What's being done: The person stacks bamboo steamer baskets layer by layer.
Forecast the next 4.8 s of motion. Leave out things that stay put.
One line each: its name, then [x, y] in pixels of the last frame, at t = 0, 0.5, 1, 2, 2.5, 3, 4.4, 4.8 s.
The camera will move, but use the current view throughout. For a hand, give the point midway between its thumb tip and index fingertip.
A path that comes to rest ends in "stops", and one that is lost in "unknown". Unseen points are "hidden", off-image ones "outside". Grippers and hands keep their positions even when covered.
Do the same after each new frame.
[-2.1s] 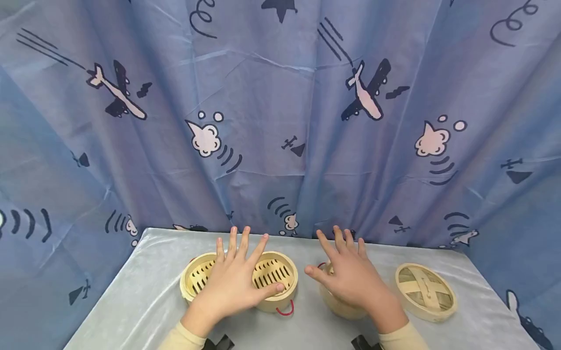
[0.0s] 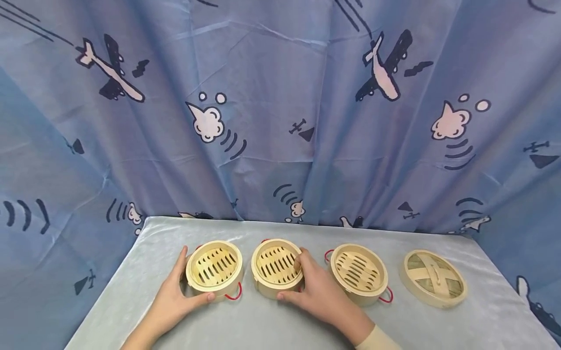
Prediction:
bamboo steamer basket with red handles: [277, 267] [279, 267] [277, 258] [245, 249] [233, 250] [221, 252] [211, 255] [212, 256]
right hand: [295, 281] [296, 282] [296, 273] [265, 261] [252, 262] [241, 263] [231, 269] [232, 265]

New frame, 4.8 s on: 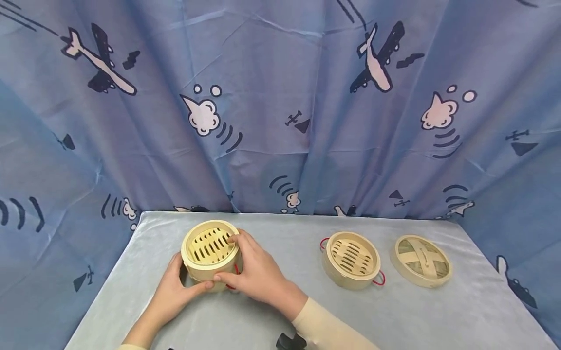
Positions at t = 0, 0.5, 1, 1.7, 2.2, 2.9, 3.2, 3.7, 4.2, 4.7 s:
bamboo steamer basket with red handles: [352, 260] [352, 260] [352, 260] [352, 260] [352, 260] [351, 259] [351, 259] [351, 259] [351, 258] [343, 251]
right hand: [232, 256] [245, 250] [282, 255] [327, 257] [357, 258] [371, 276] [373, 276] [375, 276] [375, 275] [366, 267]

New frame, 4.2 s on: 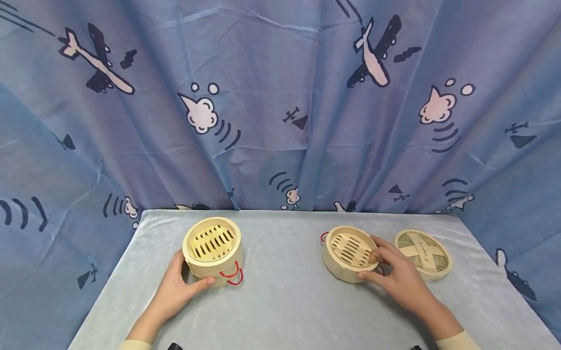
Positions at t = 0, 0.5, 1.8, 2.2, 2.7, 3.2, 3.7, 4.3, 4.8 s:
bamboo steamer basket with red handles: [351, 254] [342, 247] [278, 231] [264, 228] [247, 230] [238, 229] [225, 229] [211, 230] [207, 232]
right hand: [374, 270] [365, 262] [299, 247] [286, 243] [269, 245] [258, 245] [242, 244] [226, 246] [221, 248]

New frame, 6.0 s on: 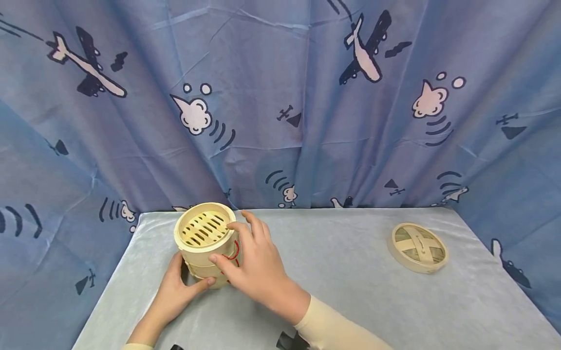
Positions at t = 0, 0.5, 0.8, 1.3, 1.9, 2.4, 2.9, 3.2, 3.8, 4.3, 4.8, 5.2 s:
woven bamboo steamer lid: [418, 247] [418, 247] [418, 247] [418, 247] [418, 247] [418, 247] [418, 247] [420, 247] [418, 247] [411, 244] [404, 232] [389, 222]
right hand: [231, 241] [262, 233] [287, 232] [328, 230] [369, 232] [403, 228] [417, 234] [416, 242] [418, 244] [413, 241] [405, 228] [389, 220]

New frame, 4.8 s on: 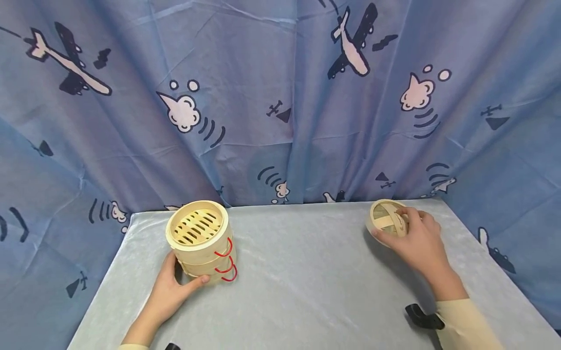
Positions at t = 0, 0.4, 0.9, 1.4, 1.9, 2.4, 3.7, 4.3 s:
woven bamboo steamer lid: [394, 224] [379, 215] [355, 214] [324, 212] [291, 209] [260, 208] [218, 215] [198, 213]
right hand: [396, 221] [380, 213] [357, 213] [326, 214] [297, 213] [266, 214] [225, 222] [205, 220]

